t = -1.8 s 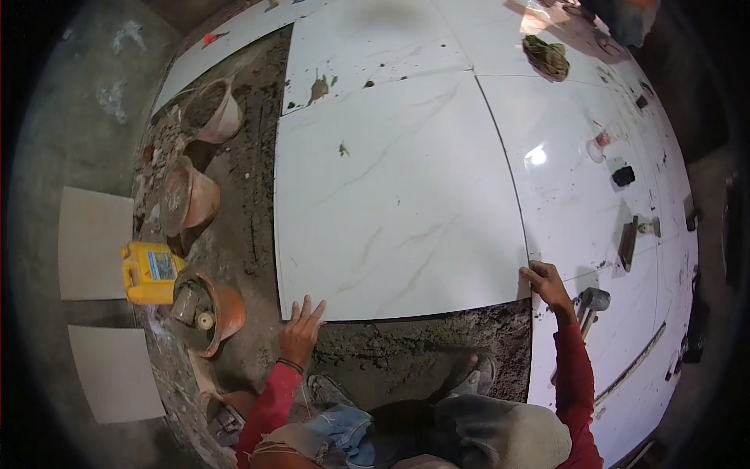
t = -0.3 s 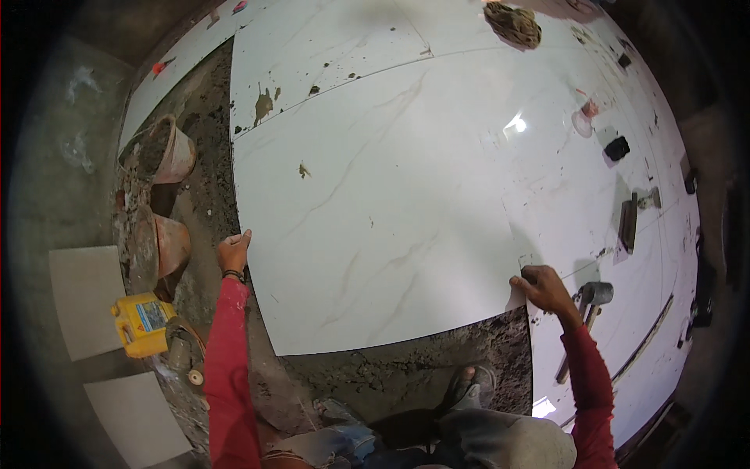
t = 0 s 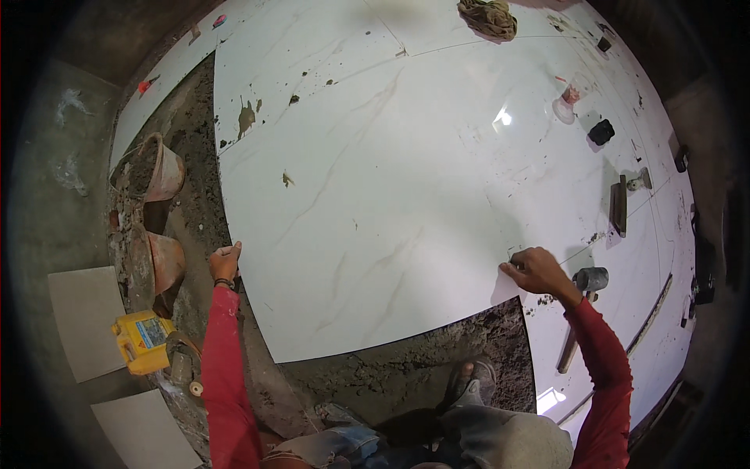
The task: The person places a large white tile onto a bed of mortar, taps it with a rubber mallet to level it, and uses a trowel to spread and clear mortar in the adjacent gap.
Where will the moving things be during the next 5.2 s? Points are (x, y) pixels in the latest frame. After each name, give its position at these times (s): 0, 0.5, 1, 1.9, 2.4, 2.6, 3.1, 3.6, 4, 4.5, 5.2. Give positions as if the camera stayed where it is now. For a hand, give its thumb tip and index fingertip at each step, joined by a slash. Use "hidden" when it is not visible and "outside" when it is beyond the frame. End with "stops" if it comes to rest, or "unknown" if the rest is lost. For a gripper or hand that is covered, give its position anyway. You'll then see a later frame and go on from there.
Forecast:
large white marble-pattern tile: (357, 211) (351, 213) (352, 221) (342, 230) (341, 215) (340, 222) (347, 190) stops
left hand: (239, 240)/(234, 249) (234, 239)/(230, 246) (227, 246)/(226, 254) (224, 247)/(228, 254) (235, 248)/(233, 257) (235, 261)/(230, 270) (255, 376)/(273, 364) (334, 415)/(322, 405) (308, 408)/(293, 400) (302, 194)/(270, 186) (308, 189)/(277, 183)
right hand: (502, 268)/(522, 272) (431, 278)/(446, 242) (407, 212)/(419, 176) (419, 294)/(431, 272) (373, 153)/(394, 113) (369, 168)/(389, 129) (484, 212)/(477, 203) (504, 345)/(515, 321) (517, 120)/(518, 114) (544, 96)/(551, 97) (416, 75)/(421, 77)

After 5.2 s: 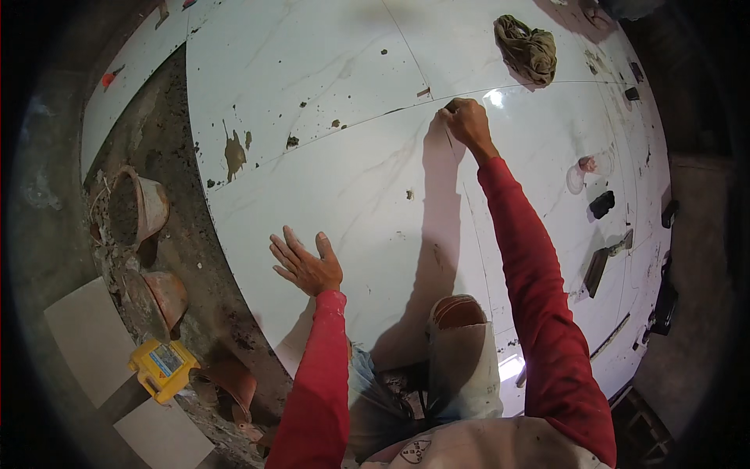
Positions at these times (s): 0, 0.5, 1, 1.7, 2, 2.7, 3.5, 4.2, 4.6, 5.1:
left hand: (318, 236)/(284, 229) (318, 237)/(284, 228) (300, 159)/(290, 150) (276, 161)/(273, 151) (293, 186)/(282, 171) (315, 242)/(303, 231) (321, 243)/(309, 231) stops
right hand: (442, 111)/(446, 110) (436, 114)/(442, 113) (443, 109)/(453, 112) (461, 110)/(459, 106) (578, 156)/(587, 155) (582, 154)/(589, 155) (612, 160)/(614, 155) (509, 314)/(512, 311) (488, 326)/(490, 326) (486, 323)/(489, 324)

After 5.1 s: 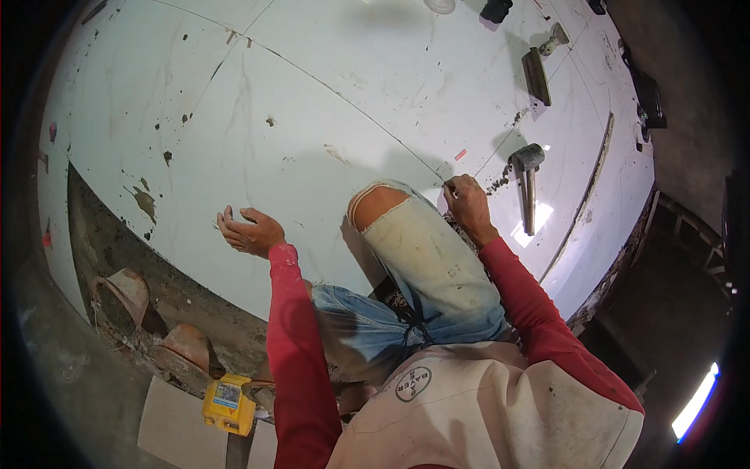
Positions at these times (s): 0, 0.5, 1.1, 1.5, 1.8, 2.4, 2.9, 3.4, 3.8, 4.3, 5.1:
small red tile spacer: (461, 154) (346, 172) (219, 204) (157, 226) (155, 221) hidden hidden hidden hidden hidden hidden
left hand: (242, 211)/(228, 207) (246, 210)/(231, 208) (250, 203)/(231, 203) (228, 219)/(198, 228) (229, 218)/(197, 227) (222, 228)/(198, 234) (218, 233)/(197, 235) (217, 239)/(194, 241) (220, 235)/(197, 237) (222, 233)/(197, 236) (214, 229)/(192, 234)
right hand: (446, 187)/(450, 186) (462, 164)/(462, 151) (415, 110)/(412, 106) (156, 219)/(157, 213) (159, 220)/(162, 213) (211, 183)/(203, 179) outside outside (269, 11)/(262, 12) (250, 41)/(251, 44) (313, 144)/(301, 115)

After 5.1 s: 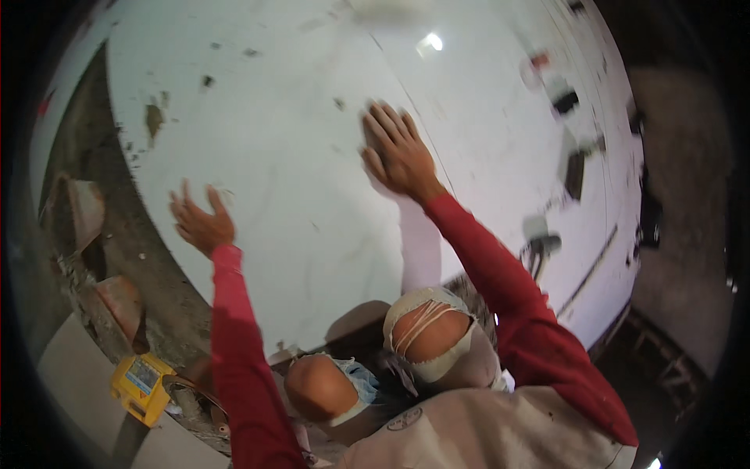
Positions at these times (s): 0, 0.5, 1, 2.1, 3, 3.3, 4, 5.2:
rubber mallet with wooden handle: (540, 254) (540, 254) (540, 254) (446, 181) (359, 107) (356, 80) (335, 87) (273, 106)
left hand: (211, 187)/(184, 180) (328, 300)/(295, 275) (337, 320)/(318, 297) (405, 287)/(383, 231) (418, 249)/(398, 197) (412, 251)/(393, 196) (417, 254)/(402, 195) (362, 257)/(332, 222)
right hand: (368, 149)/(371, 114) (411, 258)/(416, 244) (420, 261)/(426, 253) (467, 244)/(472, 225) (379, 150)/(393, 146) (370, 135)/(385, 131) (365, 129)/(379, 122) (313, 154)/(329, 143)

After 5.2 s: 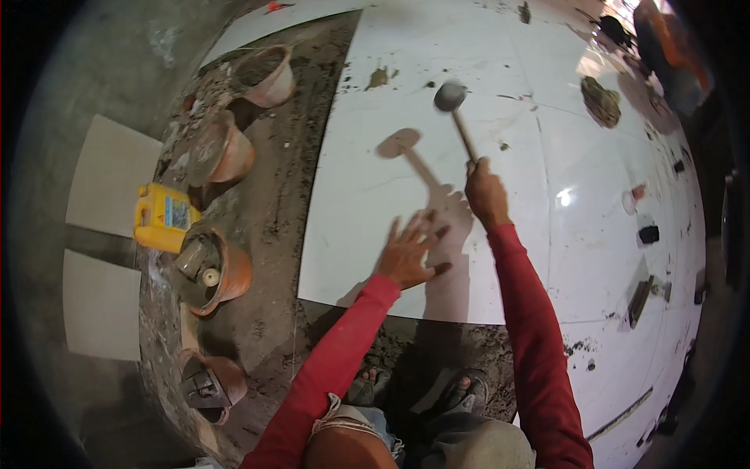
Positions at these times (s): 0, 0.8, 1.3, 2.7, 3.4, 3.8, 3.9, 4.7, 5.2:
rubber mallet with wooden handle: (458, 117) (415, 75) (393, 76) (377, 62) (417, 110) (449, 82) (464, 82) (479, 161) (500, 213)
left hand: (443, 270)/(441, 226) (394, 256)/(371, 217) (401, 245)/(376, 205) (404, 198)/(363, 159) (412, 190)/(381, 151) (404, 189)/(377, 153) (404, 188)/(377, 152) (432, 277)/(425, 231) unknown
right hand: (463, 162)/(474, 166) (411, 139)/(424, 143) (408, 131)/(422, 136) (384, 120)/(397, 124) (431, 143)/(444, 146) (459, 135)/(471, 144) (464, 139)/(476, 148) (474, 233)/(486, 239) (489, 261)/(501, 266)

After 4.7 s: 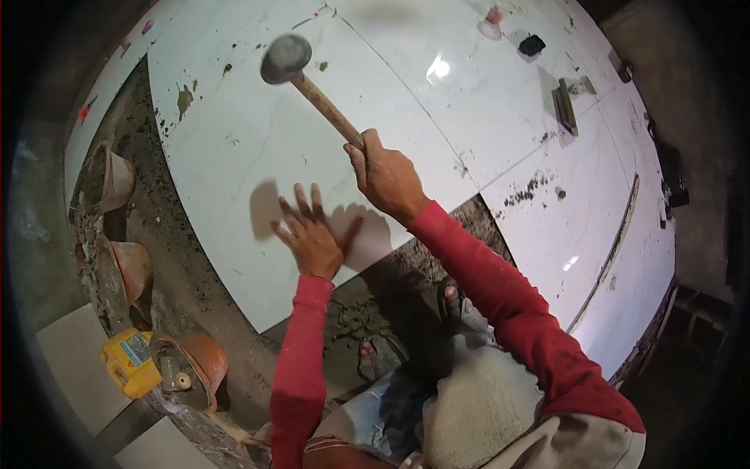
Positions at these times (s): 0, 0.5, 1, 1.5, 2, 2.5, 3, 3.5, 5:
rubber mallet with wooden handle: (309, 88) (365, 118) (374, 138) (388, 126) (388, 145) (416, 177) (416, 180) (318, 156) (245, 79)
right hand: (353, 154)/(370, 150) (387, 168)/(404, 165) (407, 193)/(423, 190) (419, 209)/(435, 202) (428, 221)/(442, 213) (447, 234)/(458, 223) (443, 237)/(454, 224) (380, 201)/(374, 168) (273, 103)/(289, 100)

